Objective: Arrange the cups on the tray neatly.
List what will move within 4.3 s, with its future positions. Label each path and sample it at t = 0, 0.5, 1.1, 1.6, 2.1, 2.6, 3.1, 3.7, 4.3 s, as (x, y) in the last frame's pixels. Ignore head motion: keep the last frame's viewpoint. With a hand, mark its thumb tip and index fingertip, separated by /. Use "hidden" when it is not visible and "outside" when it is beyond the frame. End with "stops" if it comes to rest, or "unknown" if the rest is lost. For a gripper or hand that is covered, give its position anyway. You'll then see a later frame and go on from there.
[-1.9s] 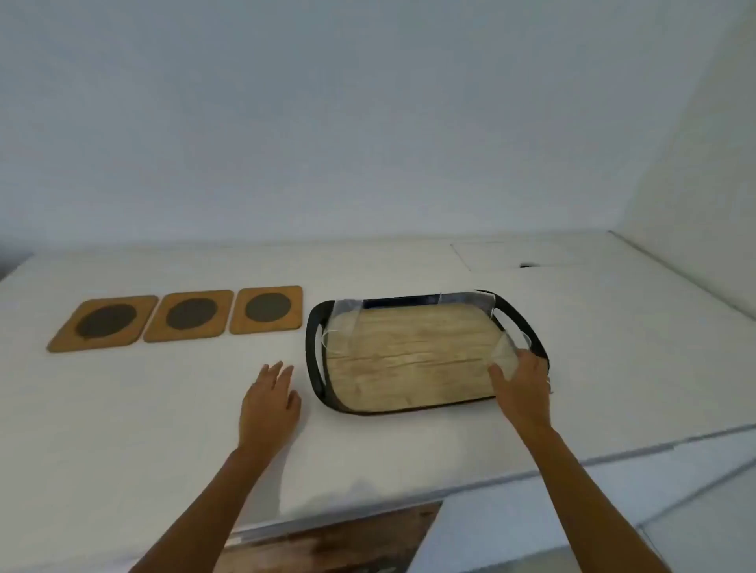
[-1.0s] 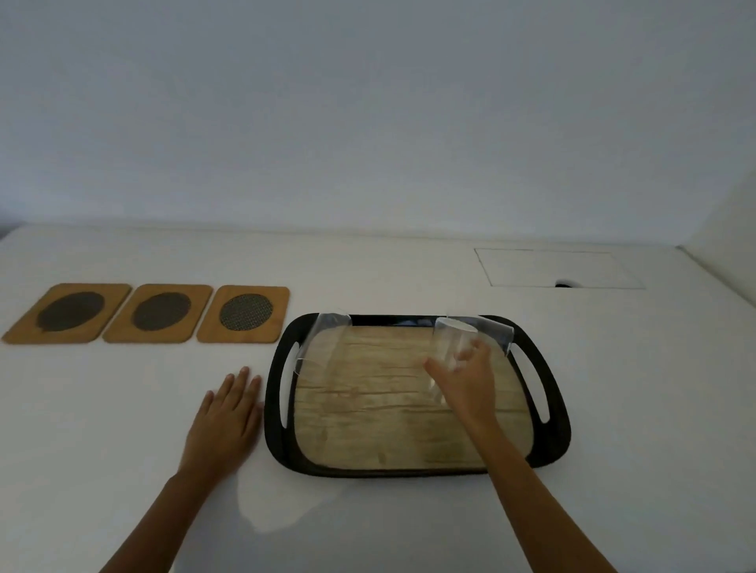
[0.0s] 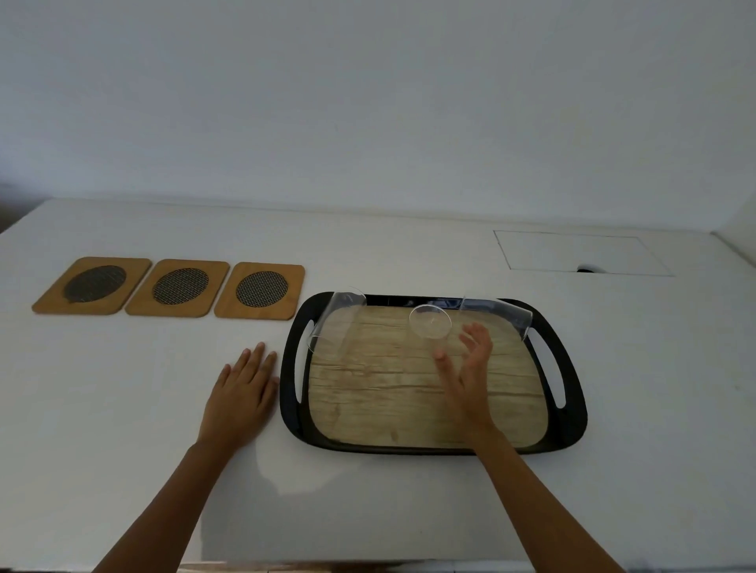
clear drinking glass: (497, 315) (487, 310) (503, 300) (520, 337) (513, 336) stops
clear drinking glass: (337, 325) (337, 325) (337, 325) (337, 325) (337, 325) (344, 312) (349, 293) (342, 326) (337, 328)
left hand: (275, 378)/(268, 349) (274, 379)/(269, 349) (274, 378)/(269, 351) (274, 378)/(269, 352) (265, 365)/(264, 345) (358, 319)/(336, 297) (365, 303)/(329, 285) (362, 350)/(334, 320) (302, 341)/(275, 316)
right hand: (441, 347)/(469, 323) (478, 341)/(492, 289) (485, 322)/(521, 296) (482, 346)/(528, 334) (481, 363)/(539, 349) (449, 410)/(459, 392) (447, 407)/(458, 394) (448, 407)/(459, 395) (489, 379)/(506, 373)

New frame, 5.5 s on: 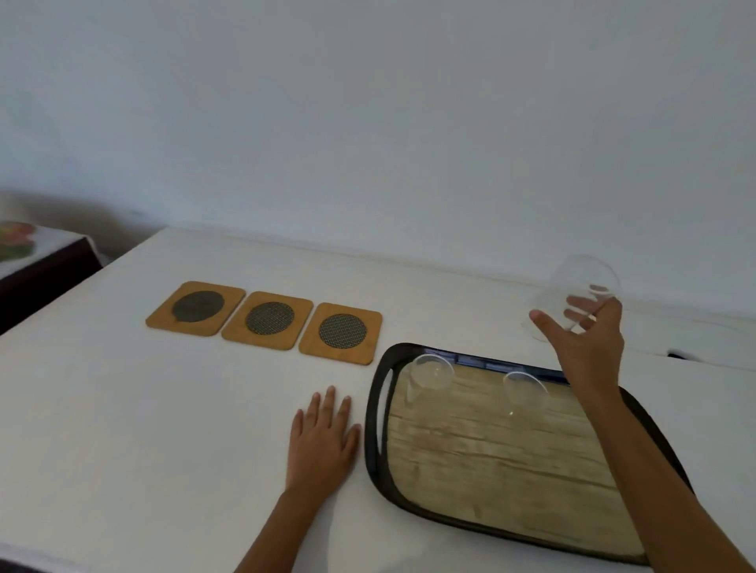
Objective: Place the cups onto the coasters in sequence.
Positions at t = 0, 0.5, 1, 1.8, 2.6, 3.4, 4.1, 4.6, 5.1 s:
clear drinking glass: (574, 298) (279, 302) (209, 330) (188, 278) stops
clear drinking glass: (429, 383) (429, 383) (429, 383) (429, 383) (429, 383) (429, 383) (428, 361) (296, 284) (271, 293)
left hand: (356, 423)/(344, 393) (235, 346)/(251, 328) (209, 346)/(193, 311) (195, 285)/(179, 268) (207, 346)/(202, 323) (230, 389)/(243, 366) (222, 381)/(230, 358) (178, 362)/(191, 348) (182, 363)/(192, 336)
right hand: (535, 311)/(584, 289) (249, 332)/(288, 296) (200, 363)/(234, 326) (229, 381)/(254, 360) (234, 367)/(258, 348) (393, 373)/(438, 350) (391, 355)/(437, 331) (262, 278)/(300, 250) (241, 285)/(275, 258)

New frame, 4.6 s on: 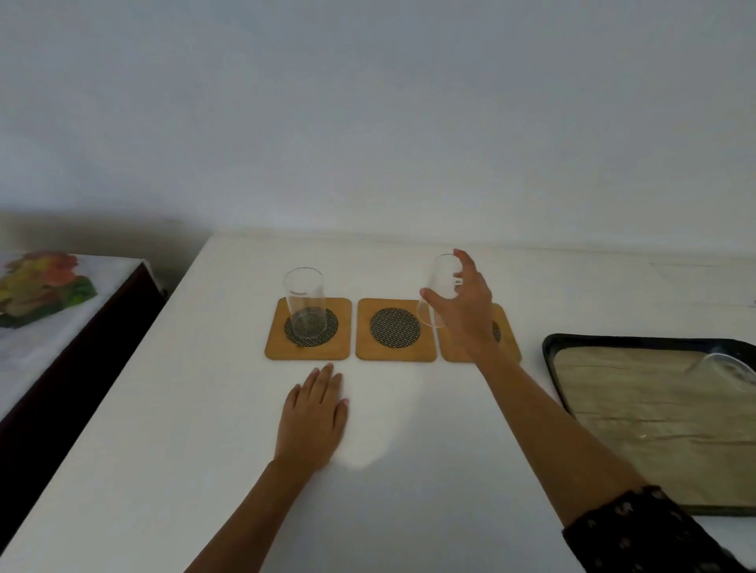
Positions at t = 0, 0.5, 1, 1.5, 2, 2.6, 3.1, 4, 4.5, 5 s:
clear drinking glass: (715, 380) (715, 380) (715, 380) (715, 380) (715, 377) (709, 374) (614, 313) (481, 305) stops
clear drinking glass: (441, 291) (398, 302) stops
left hand: (344, 399)/(336, 378) (343, 397)/(335, 364) (343, 397)/(336, 364) (388, 403)/(380, 371) (471, 432)/(453, 401) (476, 432)/(456, 396) (421, 414)/(400, 382) (408, 410)/(396, 381) (408, 411)/(396, 382) (415, 449)/(397, 414)
right hand: (421, 292)/(454, 254) (380, 300)/(407, 264) (370, 309)/(414, 260) (509, 302)/(555, 267) (719, 363)/(744, 345) (705, 378)/(739, 358) (613, 300)/(644, 281) (474, 297)/(502, 273) (491, 359)/(523, 325) (501, 456)/(511, 420)

